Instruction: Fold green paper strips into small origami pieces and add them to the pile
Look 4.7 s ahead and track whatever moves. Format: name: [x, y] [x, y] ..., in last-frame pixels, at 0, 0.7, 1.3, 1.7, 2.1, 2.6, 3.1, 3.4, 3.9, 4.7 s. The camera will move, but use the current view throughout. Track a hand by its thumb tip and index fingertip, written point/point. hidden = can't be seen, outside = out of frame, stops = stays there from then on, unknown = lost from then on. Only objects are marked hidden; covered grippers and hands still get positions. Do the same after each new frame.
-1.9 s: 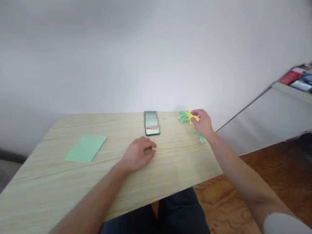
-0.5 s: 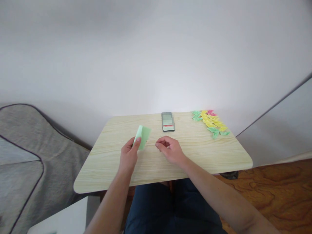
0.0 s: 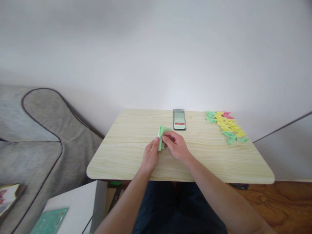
stack of green paper sheets: [163, 137] [162, 136] [164, 134] [168, 142] [163, 143] [158, 138] [146, 132] [146, 132] [146, 133] [149, 136]
green paper sheet: hidden hidden hidden [173, 141] [171, 144] [166, 148] [180, 146] [179, 147] [180, 147] [177, 145]
left hand: [158, 139]/[164, 143] [157, 138]/[162, 148] [165, 144]/[167, 149] [168, 150]/[176, 148] [160, 147]/[167, 152] [153, 146]/[154, 141] [140, 138]/[141, 134] [142, 140]/[141, 138] [144, 141]/[143, 141] [153, 142]/[151, 137]
right hand: [161, 138]/[161, 138] [158, 140]/[159, 141] [160, 139]/[162, 141] [169, 144]/[169, 147] [170, 144]/[170, 147] [171, 145]/[171, 148] [185, 143]/[187, 147] [186, 144]/[186, 148] [186, 145]/[186, 148] [184, 148]/[185, 149]

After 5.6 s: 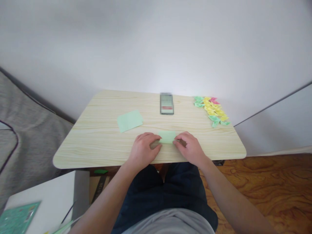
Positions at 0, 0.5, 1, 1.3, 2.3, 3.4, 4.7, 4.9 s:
left hand: [159, 145]/[162, 138] [155, 140]/[156, 126] [152, 139]/[156, 129] [153, 138]/[160, 124] [161, 137]/[162, 133] stops
right hand: [175, 142]/[174, 142] [172, 134]/[172, 135] [171, 133]/[171, 133] [172, 133]/[171, 134] [172, 133]/[171, 131] [173, 133]/[173, 126] [173, 135]/[172, 134] [172, 138]/[172, 136]

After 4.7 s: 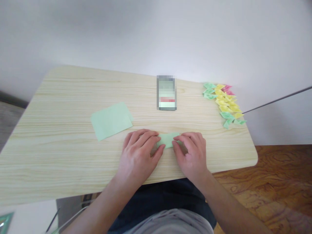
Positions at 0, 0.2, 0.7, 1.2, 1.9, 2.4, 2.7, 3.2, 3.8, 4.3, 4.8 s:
green paper sheet: [167, 140] [168, 141] [168, 147] [167, 145] [181, 182] [185, 194] [181, 185] [176, 173] [167, 165] [175, 175] [174, 175]
left hand: [161, 146]/[162, 141] [162, 145]/[162, 141] [162, 160]/[165, 153] [168, 153]/[163, 142] [174, 178]/[171, 177] [177, 188]/[173, 183] [173, 177]/[171, 173] [172, 171]/[172, 168] [162, 165]/[161, 167] [170, 169]/[168, 170] [173, 171]/[169, 173]
right hand: [176, 142]/[176, 140] [175, 145]/[175, 142] [178, 154]/[175, 151] [179, 147]/[178, 144] [188, 175]/[189, 172] [196, 180]/[193, 182] [190, 178]/[193, 186] [184, 173]/[191, 184] [178, 180]/[173, 189] [183, 163]/[192, 174] [188, 157]/[187, 171]

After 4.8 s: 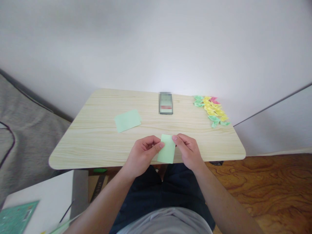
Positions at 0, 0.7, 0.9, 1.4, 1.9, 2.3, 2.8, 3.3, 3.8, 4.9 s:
green paper sheet: [166, 149] [162, 137] [161, 137] [167, 141] [169, 143] [169, 142] [167, 140] [167, 140] [166, 140] [166, 143]
left hand: [165, 144]/[163, 149] [157, 136]/[157, 137] [159, 137]/[157, 132] [161, 145]/[166, 144] [165, 150]/[167, 143] [167, 152]/[167, 147] [165, 149]/[164, 148] [166, 149]/[166, 147] [163, 149]/[164, 149] [167, 155]/[159, 148]
right hand: [174, 136]/[176, 148] [169, 146]/[168, 151] [171, 145]/[168, 146] [175, 144]/[170, 142] [176, 148]/[174, 144] [178, 147]/[177, 146] [176, 144]/[175, 143] [175, 147]/[177, 144] [175, 152]/[175, 146] [177, 147]/[181, 144]

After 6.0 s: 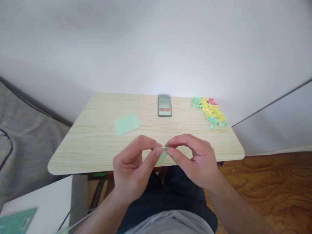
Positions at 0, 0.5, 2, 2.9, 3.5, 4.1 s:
green paper sheet: [162, 154] [163, 150] [163, 153] [164, 149] [163, 148] [161, 147]
left hand: [161, 151]/[161, 149] [160, 151]/[159, 147] [160, 150]/[160, 146] [162, 147]/[160, 144] [160, 143]/[159, 144] [156, 141]/[156, 143]
right hand: [170, 152]/[168, 146] [170, 151]/[167, 146] [171, 151]/[171, 147] [171, 143]/[169, 148] [167, 150]/[165, 160] [167, 152]/[165, 163]

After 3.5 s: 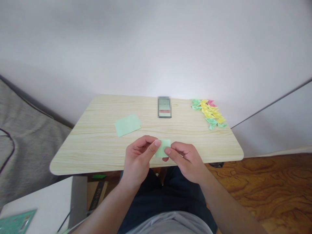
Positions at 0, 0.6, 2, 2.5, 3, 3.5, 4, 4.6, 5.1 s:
green paper sheet: [163, 148] [161, 147] [174, 156] [165, 145] [168, 149] [170, 154] [165, 147] [167, 146] [168, 147]
left hand: [160, 143]/[159, 144] [157, 141]/[156, 143] [168, 150]/[165, 157] [158, 144]/[157, 150] [158, 144]/[160, 150] [162, 151]/[164, 149] [159, 145]/[162, 141] [163, 149]/[164, 149] [161, 156]/[169, 155]
right hand: [167, 150]/[165, 159] [167, 152]/[165, 163] [175, 144]/[176, 152] [172, 145]/[170, 153] [174, 145]/[173, 150] [173, 147]/[174, 151] [179, 144]/[176, 140] [175, 154]/[171, 155] [175, 154]/[172, 153]

